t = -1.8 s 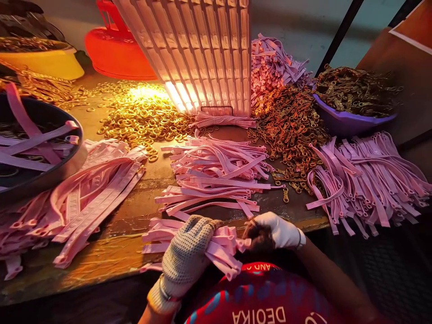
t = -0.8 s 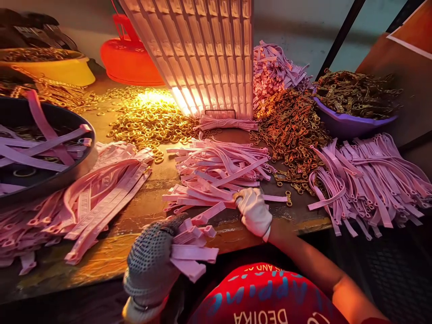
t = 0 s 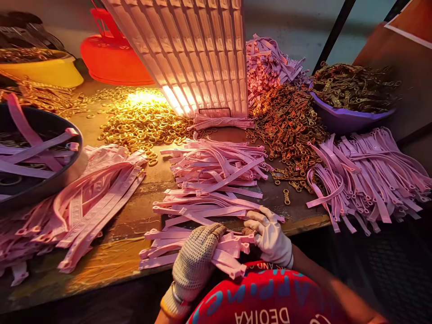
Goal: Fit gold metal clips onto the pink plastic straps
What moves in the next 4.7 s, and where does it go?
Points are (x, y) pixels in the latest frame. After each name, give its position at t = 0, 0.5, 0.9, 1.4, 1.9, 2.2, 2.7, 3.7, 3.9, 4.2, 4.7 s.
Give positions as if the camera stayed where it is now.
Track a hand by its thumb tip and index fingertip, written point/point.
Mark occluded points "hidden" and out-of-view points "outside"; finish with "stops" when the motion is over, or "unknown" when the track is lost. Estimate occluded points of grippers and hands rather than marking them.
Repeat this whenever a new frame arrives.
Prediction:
bundle of pink plastic straps: (196, 248) (198, 246) (199, 245) (197, 239) (195, 245) stops
left hand: (215, 243)/(223, 229) (222, 238)/(228, 228) (220, 238)/(228, 229) (219, 233)/(225, 220) (218, 240)/(224, 227) stops

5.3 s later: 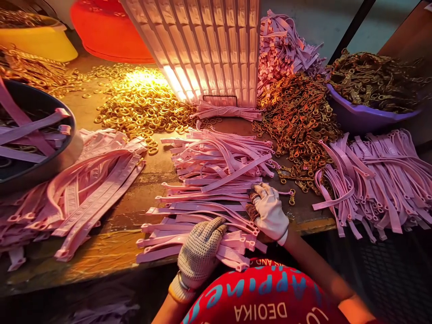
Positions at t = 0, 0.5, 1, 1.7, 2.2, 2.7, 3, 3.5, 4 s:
bundle of pink plastic straps: (197, 242) (197, 243) (196, 219) (196, 234) (197, 236) (187, 243) (188, 240) stops
left hand: (220, 240)/(227, 226) (220, 239)/(227, 227) (215, 213)/(225, 202) (217, 225)/(225, 222) (217, 225)/(224, 224) (206, 228)/(217, 214) (208, 230)/(221, 221) (211, 230)/(223, 218) (212, 230)/(225, 217)
right hand: (251, 210)/(250, 196) (256, 207)/(251, 194) (232, 170)/(239, 159) (228, 159)/(231, 148) (238, 174)/(229, 164) (234, 204)/(225, 199) (229, 216)/(224, 207) (226, 221)/(225, 215) (238, 228)/(227, 214)

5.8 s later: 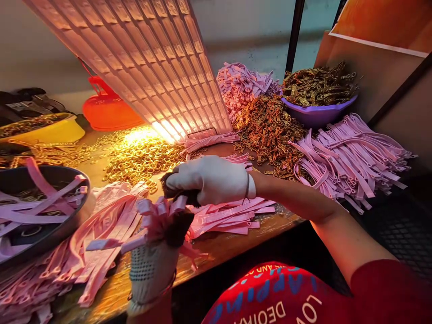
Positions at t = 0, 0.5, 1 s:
right hand: (183, 201)/(170, 201) (239, 181)/(237, 181) (225, 225)/(221, 205)

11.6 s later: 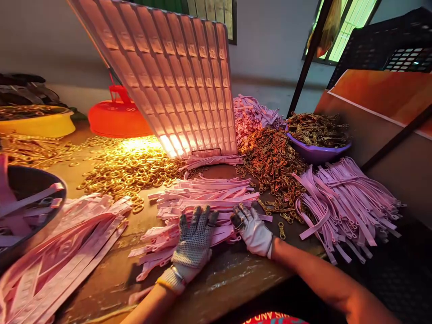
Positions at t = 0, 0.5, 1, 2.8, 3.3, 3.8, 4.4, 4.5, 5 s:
loose pile of pink plastic straps: (203, 216) (203, 199) (201, 204) stops
handful of gold metal clips: hidden hidden hidden hidden hidden (107, 236) (212, 239) (212, 237) (215, 246)
left hand: (207, 241)/(215, 214) (211, 221)/(215, 195) (158, 172)/(158, 171) unknown
right hand: (240, 232)/(229, 217) (263, 167)/(264, 159) (267, 196)/(259, 189) (262, 195)/(258, 188) (272, 177)/(270, 173) (257, 178)/(258, 176) (207, 241)/(204, 237) (206, 247)/(208, 242) (215, 223)/(220, 215)

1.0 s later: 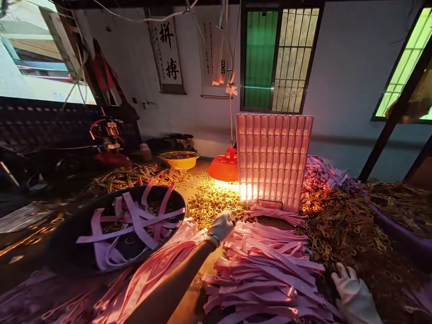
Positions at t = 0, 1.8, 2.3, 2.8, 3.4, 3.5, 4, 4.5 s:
handful of gold metal clips: hidden hidden hidden (196, 271) outside outside outside outside
right hand: (346, 295)/(331, 275) (339, 291)/(330, 274) (358, 268)/(353, 258) (331, 258)/(331, 254) outside outside (291, 323)/(291, 305) outside

